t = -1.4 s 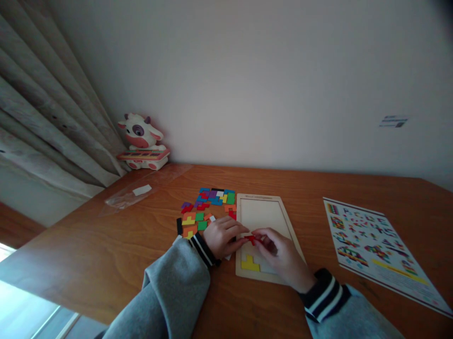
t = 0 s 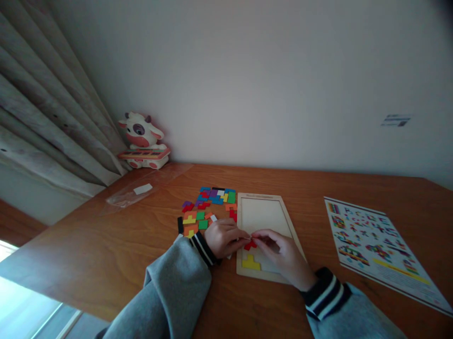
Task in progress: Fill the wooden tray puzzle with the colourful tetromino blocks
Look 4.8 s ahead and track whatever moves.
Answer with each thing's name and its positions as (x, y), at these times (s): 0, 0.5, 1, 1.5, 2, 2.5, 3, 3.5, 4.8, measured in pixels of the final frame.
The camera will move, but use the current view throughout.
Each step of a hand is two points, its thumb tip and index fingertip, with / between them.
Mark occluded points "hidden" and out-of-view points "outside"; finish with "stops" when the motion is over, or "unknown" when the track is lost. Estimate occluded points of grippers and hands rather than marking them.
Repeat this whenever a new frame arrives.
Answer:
yellow T-shaped block: (221, 256) (221, 256) (221, 256) (221, 256) (221, 256) (217, 251) (227, 232) (232, 240) (233, 237)
left hand: (250, 242)/(250, 237) (249, 243)/(248, 240) (250, 247)/(249, 243) (249, 244)/(249, 242) (233, 223)/(238, 215) (218, 261)/(223, 224) (228, 242)/(228, 230) (232, 243)/(234, 240) (232, 239)/(233, 233)

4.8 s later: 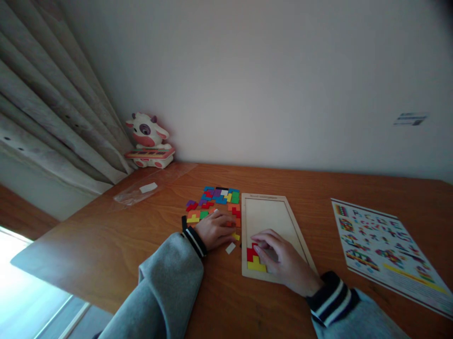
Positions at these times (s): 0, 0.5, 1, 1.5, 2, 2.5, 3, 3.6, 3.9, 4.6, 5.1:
yellow T-shaped block: (236, 236) (250, 233) (265, 230) (292, 221) (288, 236) (299, 266) (302, 273) stops
red Z-shaped block: (236, 213) (236, 213) (236, 213) (236, 213) (236, 213) (236, 213) (238, 217) (242, 220) (249, 224) (284, 252) (301, 232)
left hand: (235, 239)/(237, 232) (237, 232)/(238, 229) (246, 223)/(249, 218) (240, 224)/(244, 216) (236, 220)/(239, 217) (237, 220)/(237, 212) (238, 222)/(236, 213) (241, 223)/(240, 217) (245, 222)/(246, 220) (271, 261)/(273, 248) (255, 242)/(272, 240)
right hand: (256, 246)/(251, 242) (257, 247)/(251, 241) (267, 235)/(265, 236) (292, 226)/(292, 224) (291, 237)/(287, 232) (294, 258)/(295, 258) (292, 255)/(292, 254) (292, 237)/(292, 244) (292, 235)/(292, 241) (276, 250)/(276, 254) (296, 237)/(292, 227)

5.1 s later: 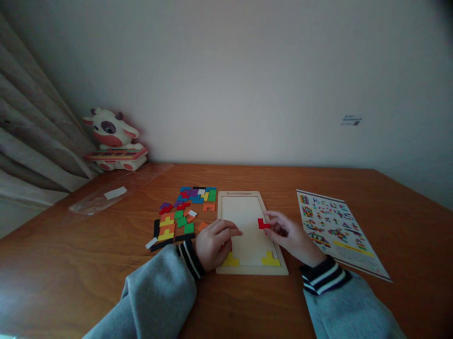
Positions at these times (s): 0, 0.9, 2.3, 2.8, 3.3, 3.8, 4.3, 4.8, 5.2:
red Z-shaped block: (264, 224) (270, 249) (272, 252) (270, 247) (271, 250) stops
left hand: (228, 239)/(244, 235) (228, 245)/(242, 245) (226, 241)/(237, 238) (226, 240)/(237, 239) (225, 242)/(237, 240) (225, 232)/(234, 228) (214, 210)/(218, 200) (215, 211)/(218, 200) (209, 212)/(217, 202)
right hand: (265, 229)/(263, 220) (266, 243)/(266, 242) (263, 242)/(267, 241) (262, 252)/(267, 242) (261, 247)/(267, 242) (262, 244)/(268, 242) (262, 241)/(268, 242) (263, 238)/(269, 242) (265, 233)/(266, 232)

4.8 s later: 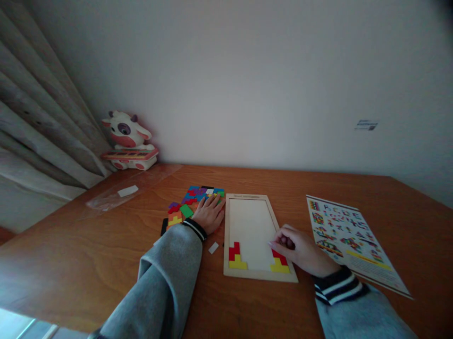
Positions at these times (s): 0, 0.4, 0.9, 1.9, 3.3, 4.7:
green square block: (222, 195) (222, 198) (218, 204) (216, 209) (217, 211) (261, 235)
green square block: hidden hidden (215, 212) (218, 220) (217, 214) (255, 238)
left hand: (222, 212)/(225, 202) (217, 213)/(224, 204) (212, 215)/(219, 209) (221, 225)/(223, 216) (219, 216)/(219, 209) (252, 241)/(254, 232)
right hand: (270, 242)/(276, 247) (273, 238)/(274, 237) (275, 236)/(273, 236) (275, 237)/(274, 237) (275, 237)/(273, 235) (262, 237)/(258, 234)

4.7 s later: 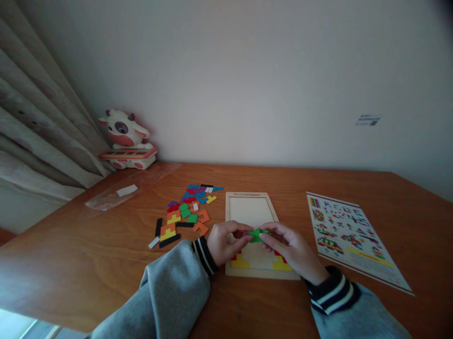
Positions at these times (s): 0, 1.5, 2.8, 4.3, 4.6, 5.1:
green square block: (260, 234) (266, 253) (264, 258) (267, 258) (267, 258) (264, 255)
green square block: (254, 236) (254, 260) (256, 262) stops
left hand: (252, 239)/(253, 230) (252, 256)/(254, 250) (253, 261)/(257, 255) (256, 275)/(262, 265) (257, 275)/(262, 266) (253, 268)/(262, 258)
right hand: (261, 236)/(258, 232) (261, 248)/(263, 248) (259, 249)/(266, 248) (276, 241)/(278, 241) (275, 238)/(279, 242) (265, 262)/(264, 250)

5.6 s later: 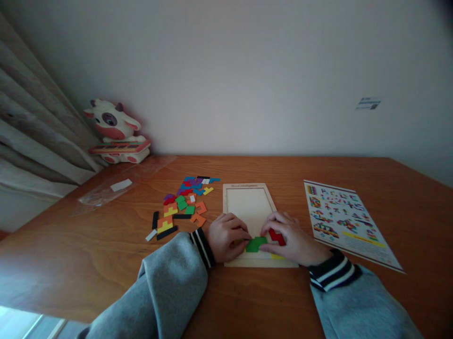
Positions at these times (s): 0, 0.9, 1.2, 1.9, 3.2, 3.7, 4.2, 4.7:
green square block: (261, 242) (263, 247) (264, 252) stops
left hand: (248, 242)/(252, 240) (248, 249)/(252, 245) (242, 253)/(254, 249) (237, 238)/(249, 230) (238, 237)/(247, 236) stops
right hand: (259, 247)/(262, 237) (261, 239)/(265, 240) (262, 238)/(267, 245) (262, 232)/(267, 237) (267, 225)/(273, 235) (267, 225)/(269, 231) (267, 225)/(273, 235) (266, 225)/(271, 234)

